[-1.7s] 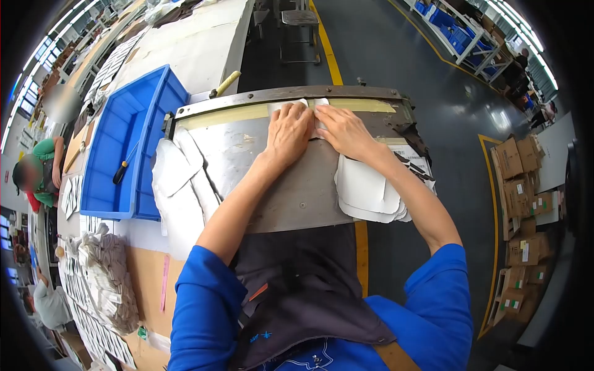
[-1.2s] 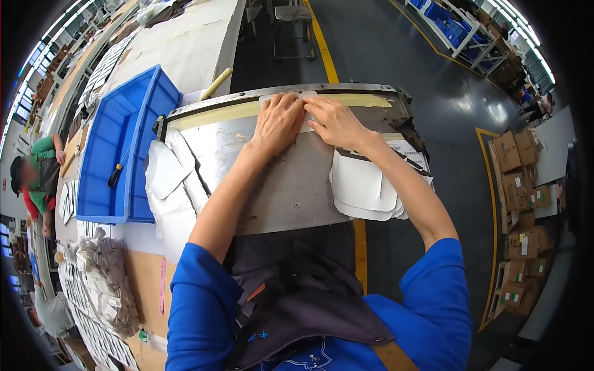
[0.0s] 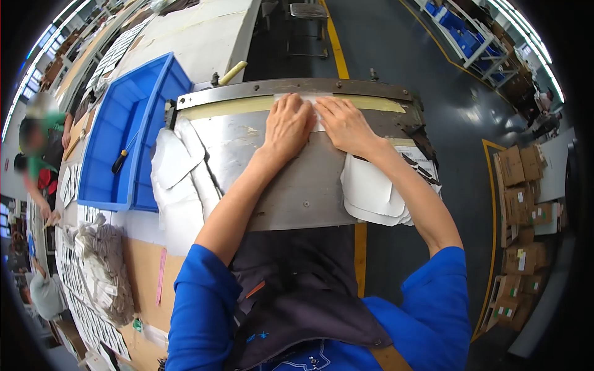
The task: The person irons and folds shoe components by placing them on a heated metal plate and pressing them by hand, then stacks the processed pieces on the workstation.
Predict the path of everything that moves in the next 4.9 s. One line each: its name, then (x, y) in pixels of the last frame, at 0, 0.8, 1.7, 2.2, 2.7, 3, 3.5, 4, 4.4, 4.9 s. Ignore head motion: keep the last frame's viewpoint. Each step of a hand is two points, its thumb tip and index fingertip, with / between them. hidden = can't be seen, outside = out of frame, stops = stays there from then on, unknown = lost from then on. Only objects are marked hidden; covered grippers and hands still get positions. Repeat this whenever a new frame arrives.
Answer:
white-and-brown shoe piece: (304, 112) (303, 115) (297, 215) (357, 184) hidden hidden hidden hidden hidden (359, 186)
white-and-brown shoe piece: (175, 160) (175, 160) (175, 160) (175, 160) (175, 160) (167, 157) (167, 146) (170, 140) (156, 130) (266, 50)
left hand: (310, 118)/(309, 105) (309, 119)/(304, 105) (181, 186)/(172, 172) (173, 186)/(170, 173) (187, 206)/(186, 197) (186, 202)/(182, 192) (193, 177)/(184, 161) (186, 169)/(179, 155) (191, 174)/(185, 155) (189, 159)/(182, 145)
right hand: (323, 121)/(317, 104) (324, 123)/(317, 106) (323, 227)/(316, 215) (331, 212)/(335, 193) (197, 157)/(185, 154) (185, 156)/(187, 154) (180, 154)/(181, 147) (183, 130)/(174, 115) (164, 118)/(163, 114) (302, 64)/(293, 56)

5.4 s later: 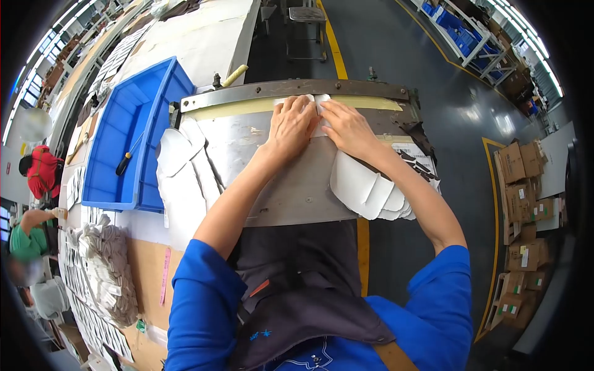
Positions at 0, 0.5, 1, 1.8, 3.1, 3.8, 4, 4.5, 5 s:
stack of folded white-and-brown shoe pieces: (383, 187) (383, 187) (383, 187) (383, 187) (383, 187) (383, 187) (383, 187) (383, 187) (413, 186)
white-and-brown shoe piece: (303, 114) (304, 110) (303, 110) (305, 110) (303, 113) (273, 142) (270, 199) (365, 182) (393, 186)
left hand: (313, 119)/(313, 107) (313, 114)/(314, 102) (311, 113)/(315, 102) (311, 111)/(317, 99) (305, 121)/(299, 107) (263, 176)/(261, 161) (237, 196)/(239, 183) (336, 178)/(325, 156) (393, 185)/(390, 155)
right hand: (324, 127)/(322, 112) (323, 123)/(321, 106) (321, 124)/(320, 107) (321, 121)/(321, 105) (314, 130)/(315, 108) (286, 173)/(283, 148) (292, 226)/(284, 203) (387, 211)/(391, 192) (427, 181)/(434, 167)

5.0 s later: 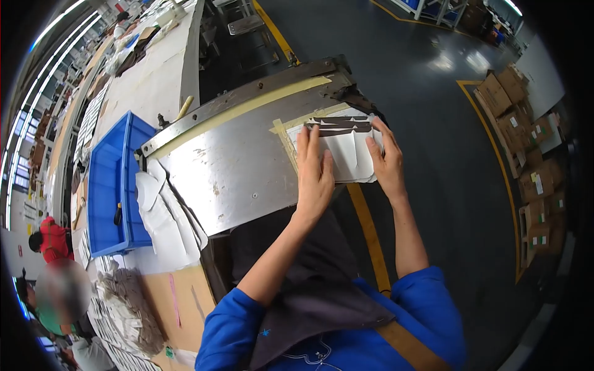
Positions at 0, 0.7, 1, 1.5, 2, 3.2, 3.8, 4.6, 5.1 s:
stack of folded white-and-brown shoe pieces: (342, 148) (333, 184) (241, 269) outside outside (145, 366) stops
white-and-brown shoe piece: hidden hidden hidden hidden hidden (132, 188) (197, 139) (219, 119) (218, 120)
left hand: (327, 155)/(314, 128) (328, 193)/(337, 185) (236, 272)/(242, 255) outside outside (146, 203)/(142, 193) (172, 170)/(167, 161) (228, 123)/(229, 108) (232, 126)/(232, 111)
right hand: (367, 139)/(373, 122) (347, 186)/(344, 168) (265, 265)/(253, 248) (232, 343)/(214, 338) (234, 323)/(226, 318) (145, 179)/(145, 178) (217, 149)/(206, 138) (240, 123)/(236, 110) (240, 131)/(236, 112)

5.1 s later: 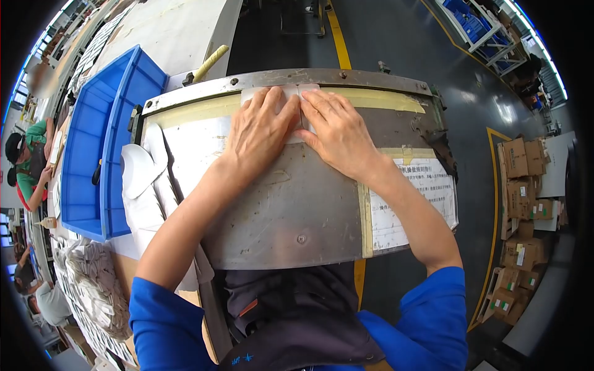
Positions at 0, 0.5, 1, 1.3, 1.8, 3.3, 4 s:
white-and-brown shoe piece: (281, 113) (281, 114) (284, 114) (284, 115) (284, 118) (406, 195) (406, 195)
white-and-brown shoe piece: (142, 169) (142, 169) (142, 169) (142, 169) (142, 169) (140, 163) (130, 128)
left hand: (289, 120)/(297, 98) (285, 125)/(287, 100) (279, 123)/(273, 102) (279, 125)/(273, 102) (277, 135)/(273, 113) (136, 221)/(131, 211) (150, 211)/(138, 196)
right hand: (300, 133)/(304, 103) (298, 133)/(302, 104) (300, 130)/(298, 105) (300, 130)/(297, 104) (294, 144)/(284, 116) (154, 183)/(150, 167) (138, 123)/(140, 119)

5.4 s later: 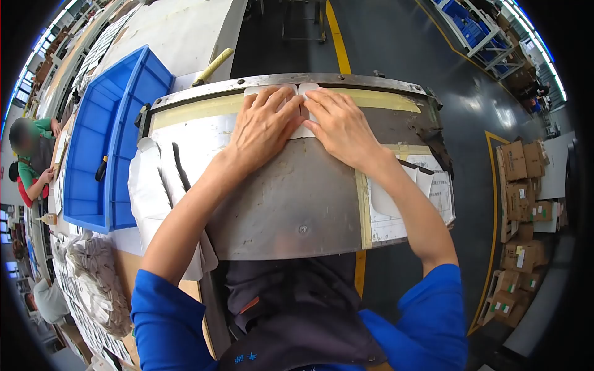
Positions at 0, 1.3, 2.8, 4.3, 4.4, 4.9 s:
white-and-brown shoe piece: (283, 111) (283, 113) (283, 143) (348, 239) (350, 240) (400, 188)
left hand: (296, 119)/(300, 98) (284, 124)/(279, 101) (193, 235)/(184, 216) (162, 275)/(147, 262) stops
right hand: (308, 124)/(309, 103) (305, 123)/(300, 100) (290, 208)/(282, 167) (365, 264)/(352, 250) (367, 265)/(355, 252) (411, 220)/(420, 203)

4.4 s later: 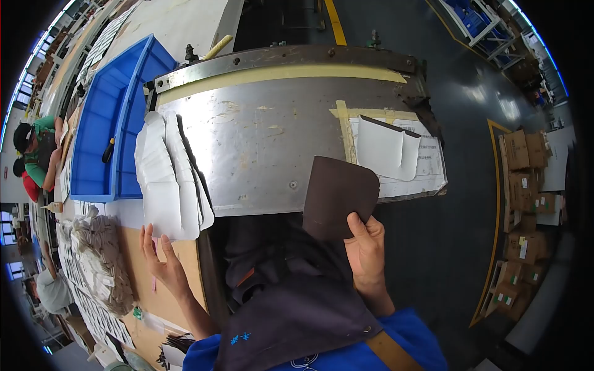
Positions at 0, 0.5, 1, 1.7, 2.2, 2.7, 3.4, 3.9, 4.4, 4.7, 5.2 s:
white-and-brown shoe piece: (340, 197) (387, 149) stops
white-and-brown shoe piece: (170, 211) (170, 211) (170, 211) (160, 195) (158, 191) (221, 12) (281, 88) (286, 85) stops
left hand: (162, 238)/(149, 226) (158, 239)/(148, 227) (149, 232)/(143, 221) (163, 221)/(162, 210) (181, 228)/(179, 215) (186, 228)/(175, 211) (273, 101)/(278, 82) (295, 98)/(295, 74) (297, 88)/(300, 70) (295, 85)/(304, 65) (294, 88)/(297, 69)
right hand: (355, 217)/(343, 204) (398, 176)/(405, 158) (187, 259)/(172, 230) (167, 202)/(173, 201) (166, 194)/(167, 190) (229, 19)/(230, 17) (298, 105)/(302, 89) (300, 104)/(307, 78) (298, 103)/(306, 74) stops

